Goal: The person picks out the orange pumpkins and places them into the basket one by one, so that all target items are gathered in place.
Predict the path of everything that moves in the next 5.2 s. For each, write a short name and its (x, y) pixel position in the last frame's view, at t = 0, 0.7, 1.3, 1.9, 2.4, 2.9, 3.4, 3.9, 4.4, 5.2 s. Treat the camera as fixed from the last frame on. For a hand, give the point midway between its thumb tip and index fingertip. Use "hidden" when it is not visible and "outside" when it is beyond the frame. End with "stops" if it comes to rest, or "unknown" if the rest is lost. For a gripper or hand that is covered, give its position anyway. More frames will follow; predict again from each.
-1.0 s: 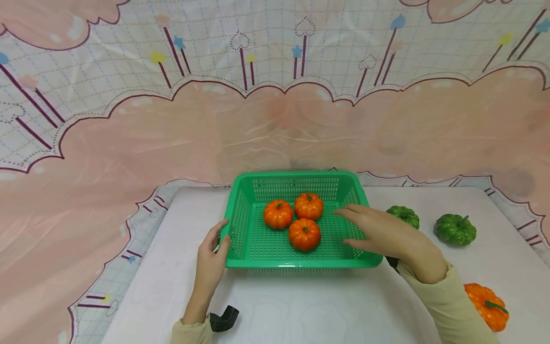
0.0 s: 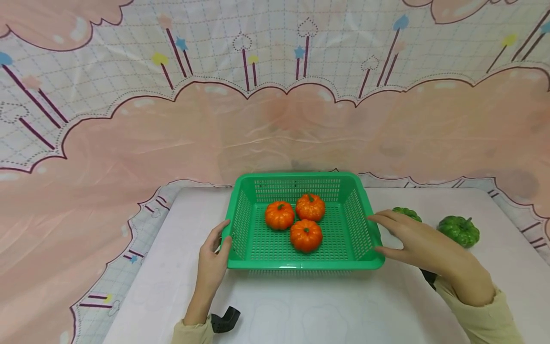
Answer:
right hand: (366, 234) (388, 239) (405, 246) (428, 251) (435, 258) (441, 268) (448, 272) (452, 285) (454, 293) (451, 296)

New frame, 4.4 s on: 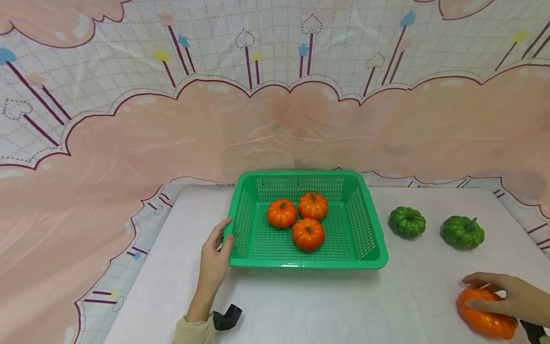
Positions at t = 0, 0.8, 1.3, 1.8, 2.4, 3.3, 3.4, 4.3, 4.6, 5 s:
large orange pumpkin: (487, 314) (484, 312) (474, 296) (461, 282) (449, 270) (427, 253) (424, 251) (405, 238) (396, 235) (386, 231)
right hand: (457, 295) (454, 297) (446, 281) (436, 268) (424, 261) (404, 246) (401, 245) (381, 234) (375, 232) (365, 229)

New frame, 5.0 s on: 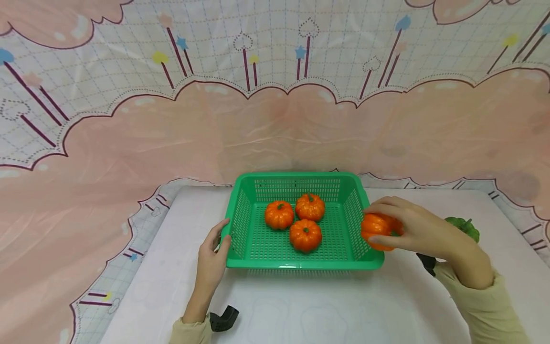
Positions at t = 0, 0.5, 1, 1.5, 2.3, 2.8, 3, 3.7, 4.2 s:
large orange pumpkin: (382, 230) (369, 229) (357, 228) (349, 226) (342, 225) (336, 222) stops
right hand: (361, 230) (348, 227) (335, 227) (326, 225) (320, 226) (315, 222) stops

